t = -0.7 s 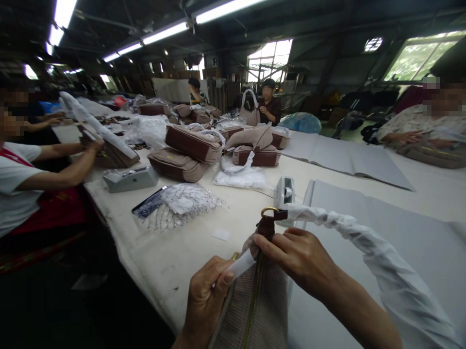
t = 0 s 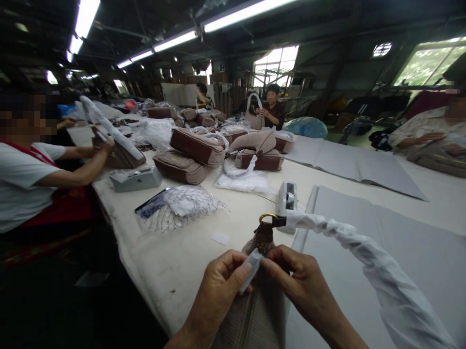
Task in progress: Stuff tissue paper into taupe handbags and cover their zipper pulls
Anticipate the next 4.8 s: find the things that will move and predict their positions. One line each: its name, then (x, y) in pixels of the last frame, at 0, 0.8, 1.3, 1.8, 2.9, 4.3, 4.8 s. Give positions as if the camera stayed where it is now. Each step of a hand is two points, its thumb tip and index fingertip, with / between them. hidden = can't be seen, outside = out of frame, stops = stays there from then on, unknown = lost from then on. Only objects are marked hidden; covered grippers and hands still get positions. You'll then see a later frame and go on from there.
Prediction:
taupe handbag with wrapped strap: (256, 305) (259, 306) (259, 309) (261, 303) (261, 297) (252, 313) (258, 305)
small white zipper-pull wrapper: (250, 268) (258, 259) (255, 262) (247, 255) (246, 260) (254, 259) (259, 258)
left hand: (253, 262)/(254, 266) (260, 253)/(259, 257) (258, 250)/(259, 256) (255, 255)/(254, 251) (245, 263)/(249, 266) (255, 259)/(254, 266) (257, 258)/(256, 265)
right hand: (264, 259)/(269, 272) (267, 253)/(269, 266) (269, 260)/(263, 249) (267, 252)/(257, 254) unknown

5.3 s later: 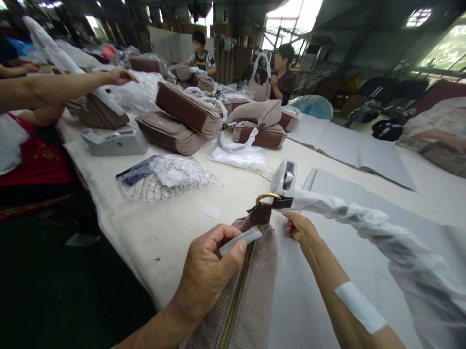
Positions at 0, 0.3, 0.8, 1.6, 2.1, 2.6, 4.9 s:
taupe handbag with wrapped strap: (244, 291) (240, 292) (220, 303) (229, 301) (241, 300) (235, 306) (247, 309)
small white zipper-pull wrapper: (242, 240) (243, 245) (251, 247) (253, 258) (253, 264) (247, 268) hidden
piece of clear tape: hidden (282, 246) (259, 245) (263, 259) hidden hidden hidden
left hand: (244, 242)/(243, 246) (238, 240)/(243, 246) (250, 254)/(256, 252) (249, 256)/(255, 265) (254, 266)/(252, 277) (245, 273)/(250, 268) (225, 223)/(226, 225)

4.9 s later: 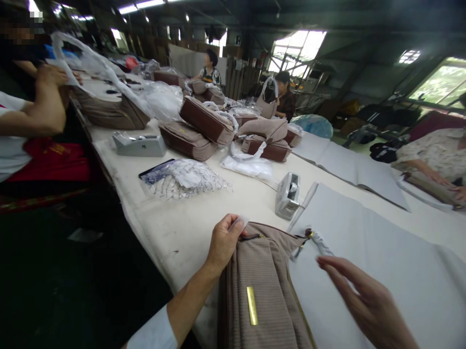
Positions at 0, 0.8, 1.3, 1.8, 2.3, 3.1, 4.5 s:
taupe handbag with wrapped strap: (264, 291) (255, 289) (261, 294) (259, 304) (250, 322) (251, 302) (256, 285)
small white zipper-pull wrapper: (241, 222) (229, 244) (245, 247) (250, 247) (256, 243) (252, 243) (257, 238)
left hand: (244, 221)/(244, 223) (232, 244)/(235, 243) (243, 249)/(250, 241) (248, 245)/(255, 244) (261, 244)/(267, 246) (256, 245)/(261, 245) (259, 242)/(263, 243)
right hand: (325, 272)/(318, 261) (257, 245)/(247, 237) (255, 247)/(244, 244) (293, 289)/(289, 277) (263, 284)/(271, 256) (269, 249)/(264, 254) (266, 242)/(264, 249)

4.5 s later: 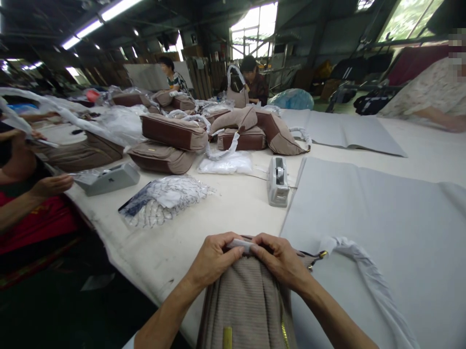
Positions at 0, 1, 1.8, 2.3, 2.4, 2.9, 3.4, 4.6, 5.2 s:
taupe handbag with wrapped strap: (248, 302) (246, 301) (256, 269) (255, 264) (255, 265) (256, 266) (240, 286) (237, 308) (237, 322)
small white zipper-pull wrapper: (241, 246) (244, 252) (234, 256) (234, 256) (234, 255) (235, 255) (235, 254) (240, 257) (231, 263)
piece of clear tape: hidden hidden hidden hidden (285, 183) (286, 200) (247, 240) (241, 261) hidden
left hand: (243, 251)/(249, 249) (238, 254)/(247, 255) (237, 256)/(239, 262) (238, 253)/(238, 259) (238, 253)/(238, 258) (237, 254)/(238, 258) (232, 256)/(238, 254) (234, 256)/(235, 265) (233, 263)/(230, 270)
right hand: (252, 247)/(252, 256) (249, 250)/(244, 254) (290, 190)/(288, 192) unknown

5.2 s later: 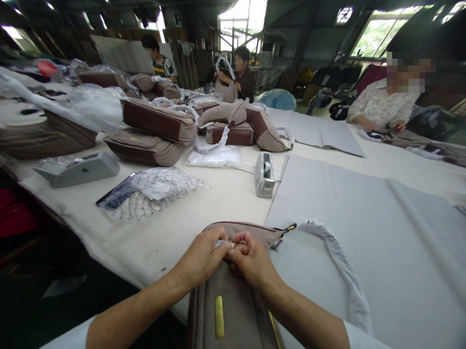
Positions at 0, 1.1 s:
right hand: (225, 250)/(234, 242) (230, 243)/(230, 233)

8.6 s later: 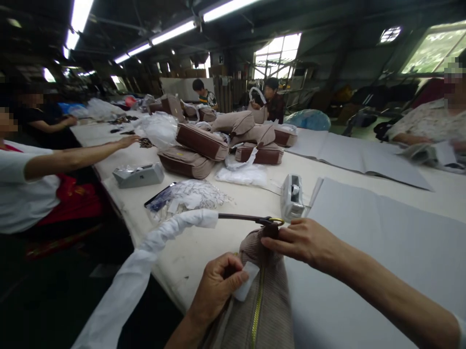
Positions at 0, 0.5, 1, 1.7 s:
taupe handbag with wrapped strap: (258, 301) (259, 301) (262, 293) (267, 285)
small white zipper-pull wrapper: (246, 280) (250, 277) (260, 262) (256, 247)
left hand: (248, 272)/(240, 277) (251, 268)/(246, 273) (262, 253)/(259, 258) (263, 242)/(263, 243)
right hand: (278, 242)/(264, 240) (279, 245)/(265, 240) (281, 244)/(268, 239) (275, 238)/(273, 247)

